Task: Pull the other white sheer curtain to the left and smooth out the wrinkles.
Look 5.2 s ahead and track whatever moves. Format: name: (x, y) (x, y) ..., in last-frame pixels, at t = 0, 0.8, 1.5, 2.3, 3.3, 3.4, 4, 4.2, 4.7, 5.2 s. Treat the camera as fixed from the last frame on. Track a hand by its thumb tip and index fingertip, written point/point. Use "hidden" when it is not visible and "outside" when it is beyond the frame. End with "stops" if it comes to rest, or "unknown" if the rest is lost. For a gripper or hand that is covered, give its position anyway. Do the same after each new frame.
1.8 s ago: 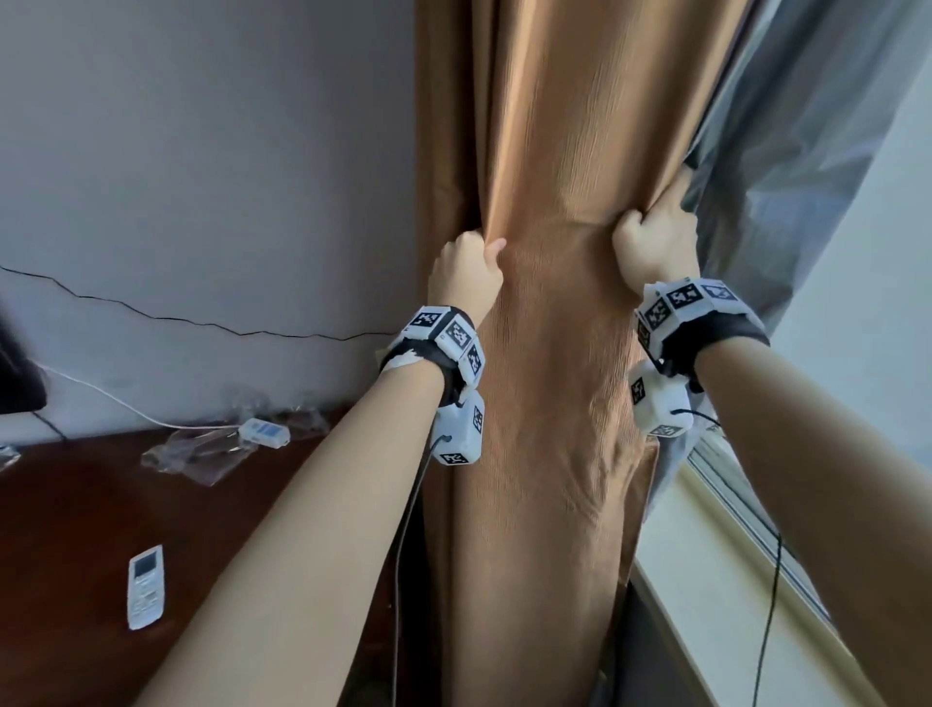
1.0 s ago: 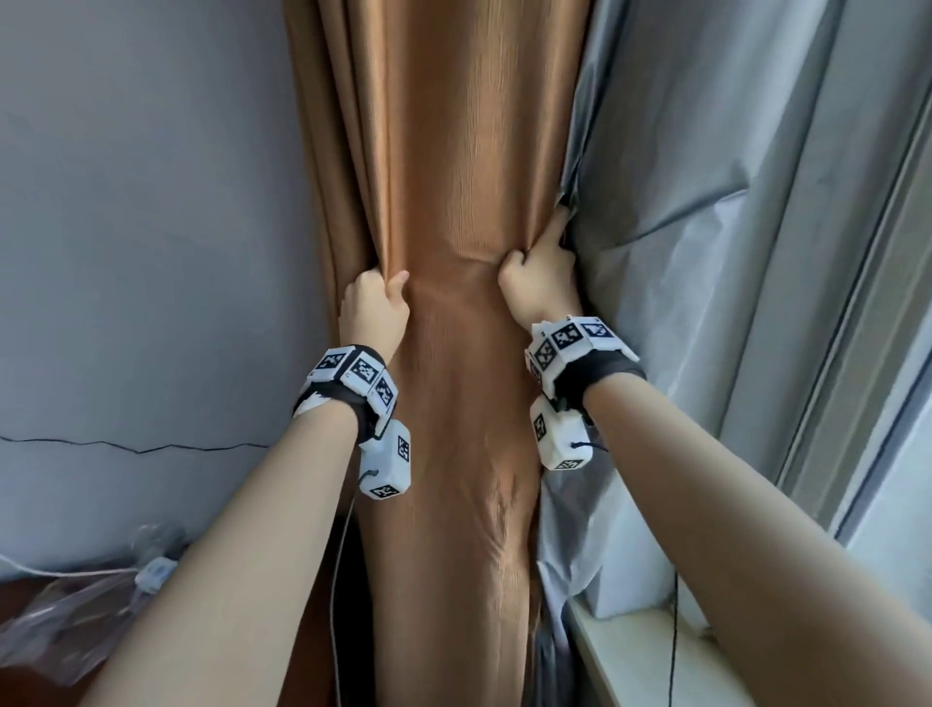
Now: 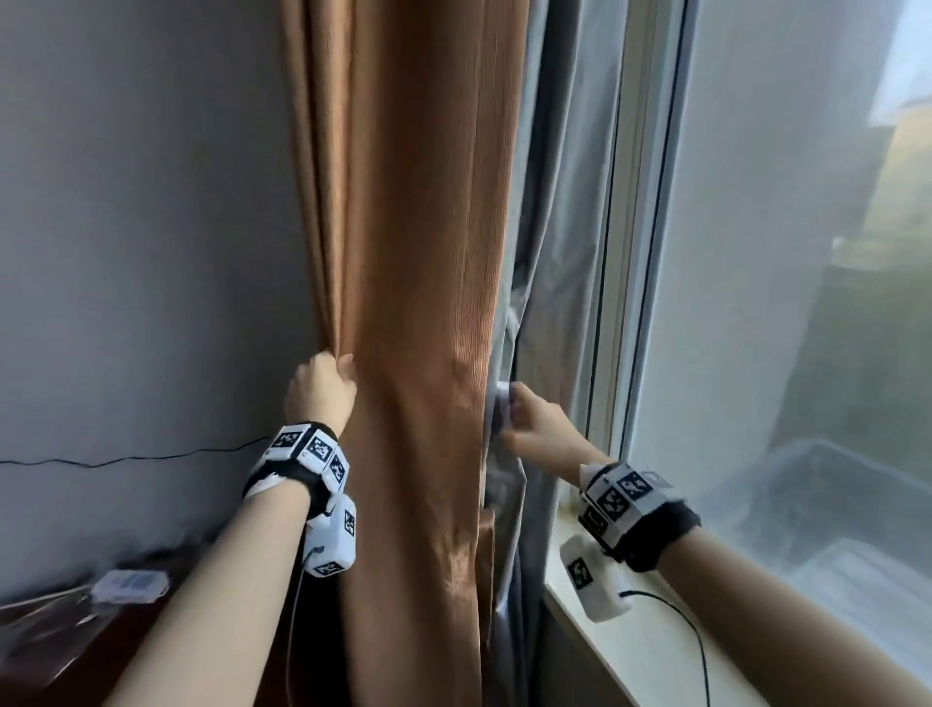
brown curtain: (415, 343) (580, 371) (447, 340) (483, 394) (371, 447) (367, 449) (422, 435) (437, 452) (446, 426) (431, 411)
white sheer curtain: hidden hidden (597, 304) (723, 386) (527, 417) (534, 419) (664, 455) (644, 451) (637, 426) (584, 414)
left hand: (346, 356)/(332, 376) (708, 386)/(636, 341) (520, 469)/(552, 366) (581, 546)/(576, 482) (430, 612)/(464, 509) (453, 578)/(444, 504) (513, 599)/(532, 546) (514, 611)/(550, 612) (566, 501)/(558, 531) (544, 508)/(518, 495)
right hand: (505, 436)/(499, 410) (678, 468)/(683, 433) (584, 448)/(583, 407) (708, 670)/(680, 655) (546, 479)/(548, 466) (562, 476)/(585, 506) (651, 691)/outside (580, 632)/(605, 627) (558, 615)/(533, 573) (619, 486)/(629, 438)

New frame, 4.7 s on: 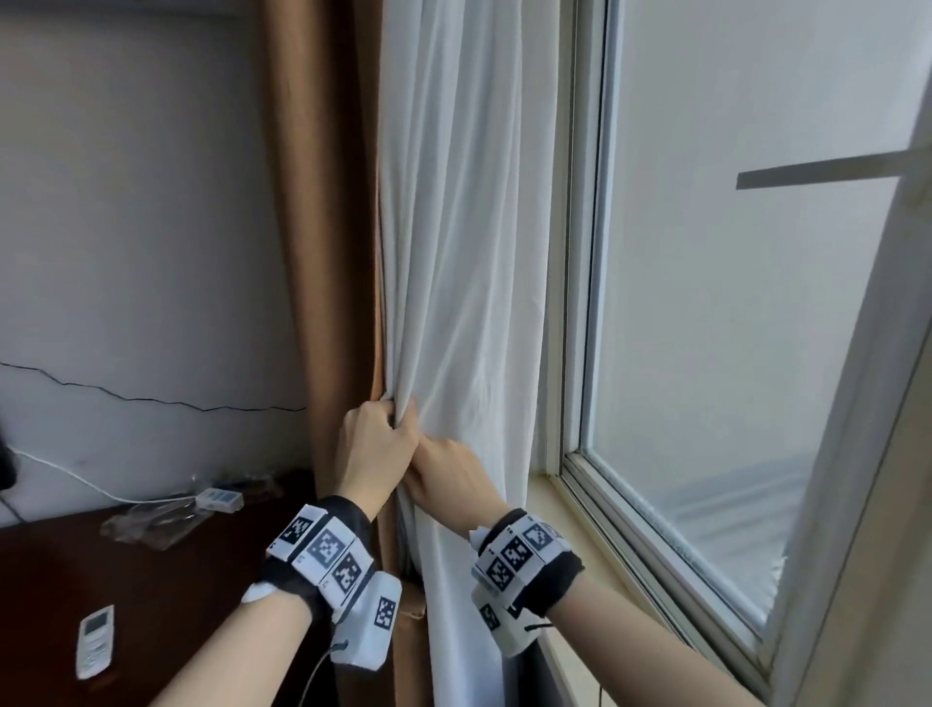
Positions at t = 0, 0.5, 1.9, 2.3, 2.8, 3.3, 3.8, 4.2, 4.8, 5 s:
brown curtain: (342, 343) (348, 340) (319, 344) (308, 342) (265, 337) (259, 341) (292, 335) (314, 335) (325, 339) (315, 340)
white sheer curtain: (466, 357) (459, 358) (449, 366) (431, 362) (404, 356) (385, 356) (419, 353) (441, 356) (445, 362) (437, 356)
left hand: (410, 392)/(416, 416) (413, 405)/(408, 402) (388, 413)/(396, 429) (374, 389)/(372, 396) (327, 390)/(326, 398) (315, 384)/(316, 393) (348, 390)/(348, 391) (382, 414)/(392, 414) (400, 391)/(389, 409) (387, 396)/(376, 420)
right hand: (400, 456)/(397, 438) (484, 409)/(505, 382) (398, 466)/(398, 453) (371, 480)/(361, 445) (419, 414)/(439, 404) (396, 403)/(407, 416) (442, 466)/(453, 428) (380, 469)/(388, 426) (391, 475)/(392, 444) (448, 431)/(446, 448)

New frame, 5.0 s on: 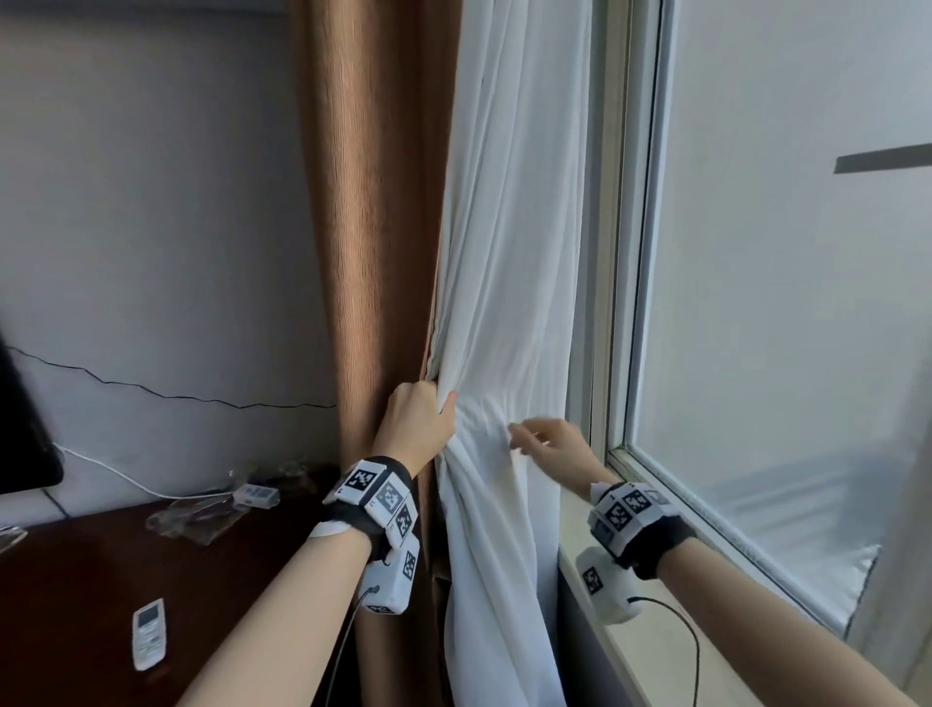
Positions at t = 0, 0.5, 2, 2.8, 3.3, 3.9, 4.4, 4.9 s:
brown curtain: (382, 335) (352, 330) (382, 318) (369, 325) (362, 327) (365, 317) (355, 313) (359, 335)
white sheer curtain: (502, 350) (468, 346) (508, 342) (504, 348) (498, 348) (501, 339) (489, 332) (474, 357)
left hand: (454, 391)/(442, 415) (425, 389)/(414, 416) (439, 394)/(443, 402) (434, 409)/(433, 415) (425, 402)/(422, 400) (483, 366)/(460, 385) (442, 372)/(422, 392) (450, 368)/(435, 388)
right hand: (511, 426)/(508, 443) (468, 414)/(464, 391) (464, 449)/(469, 449) (541, 423)/(548, 424) (528, 388)/(549, 423) (458, 424)/(447, 407) (527, 387)/(534, 379) (465, 401)/(466, 417)

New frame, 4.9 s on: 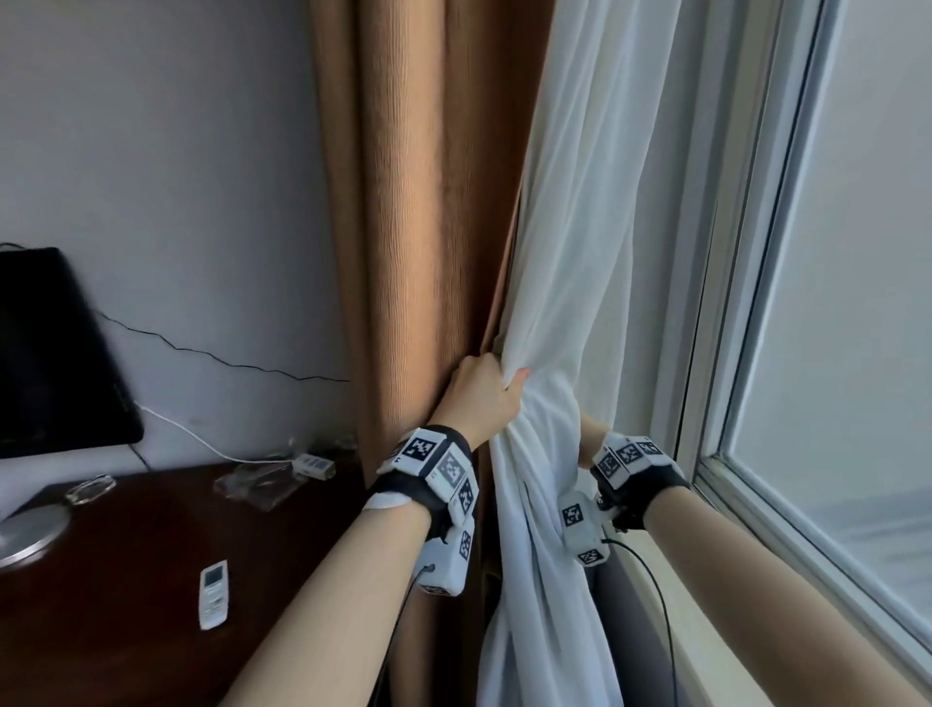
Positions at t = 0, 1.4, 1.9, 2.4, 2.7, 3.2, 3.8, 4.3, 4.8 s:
brown curtain: (422, 321) (452, 328) (420, 338) (395, 343) (397, 338) (434, 322) (448, 324) (438, 331) (438, 321)
white sheer curtain: (553, 350) (608, 357) (563, 372) (528, 376) (530, 372) (574, 366) (574, 370) (562, 363) (594, 357)
left hand: (528, 365)/(508, 387) (573, 376)/(531, 385) (520, 370)/(490, 387) (501, 362)/(475, 378) (489, 361)/(467, 376) (517, 389)/(511, 381) (548, 372)/(519, 384) (538, 371)/(519, 387) (524, 376)/(517, 379)
right hand: (538, 398)/(536, 415) (543, 481)/(533, 416) (571, 410)/(580, 391) (537, 401)/(525, 413) (558, 389)/(573, 422) (548, 436)/(574, 462) (585, 444)/(571, 454) (572, 425)/(568, 412) (660, 420)/(626, 428)

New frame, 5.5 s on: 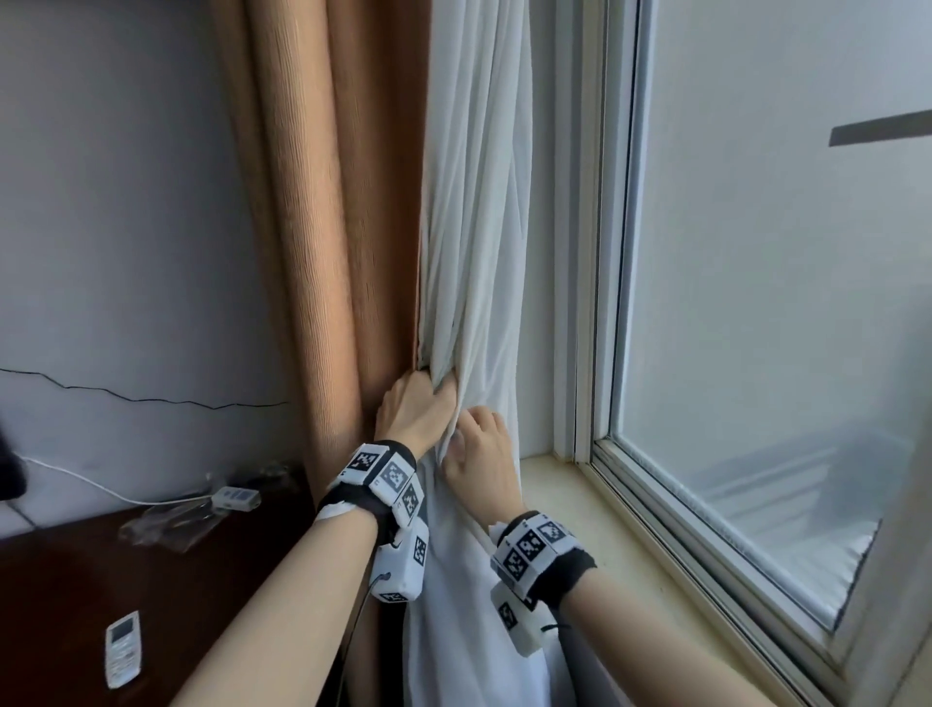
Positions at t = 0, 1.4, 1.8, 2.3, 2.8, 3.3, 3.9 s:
left hand: (453, 371)/(438, 387) (459, 382)/(444, 384) (443, 398)/(430, 390) (453, 388)/(439, 385) (464, 374)/(448, 381) stops
right hand: (453, 443)/(449, 442) (462, 456)/(451, 440) (452, 455)/(428, 435) (478, 418)/(472, 421) (484, 403)/(478, 378) (454, 442)/(443, 411) (473, 400)/(495, 376)

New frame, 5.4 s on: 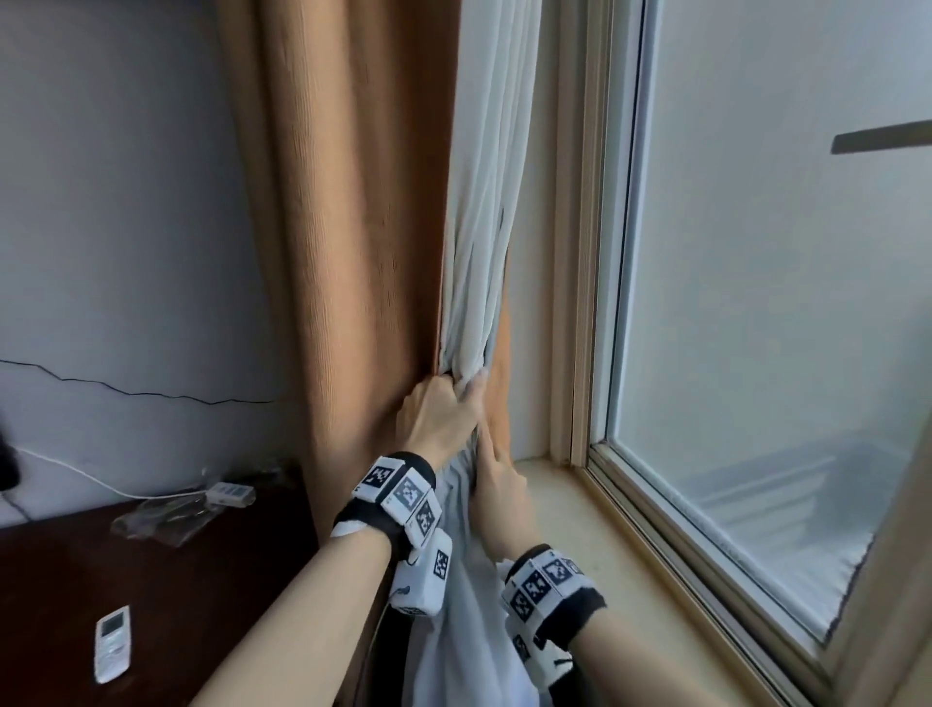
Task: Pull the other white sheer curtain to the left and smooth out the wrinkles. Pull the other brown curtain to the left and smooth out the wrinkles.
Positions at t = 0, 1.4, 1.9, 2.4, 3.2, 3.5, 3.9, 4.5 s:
brown curtain: (367, 328) (367, 358) (370, 364) (374, 371) (376, 330) (395, 353) (409, 364) (398, 354)
white sheer curtain: (467, 350) (455, 364) (456, 370) (456, 376) (472, 334) (499, 340) (524, 350) (509, 343)
left hand: (492, 372)/(469, 400) (437, 388)/(441, 390) unknown
right hand: (465, 470)/(479, 406) (466, 668)/(485, 639) unknown

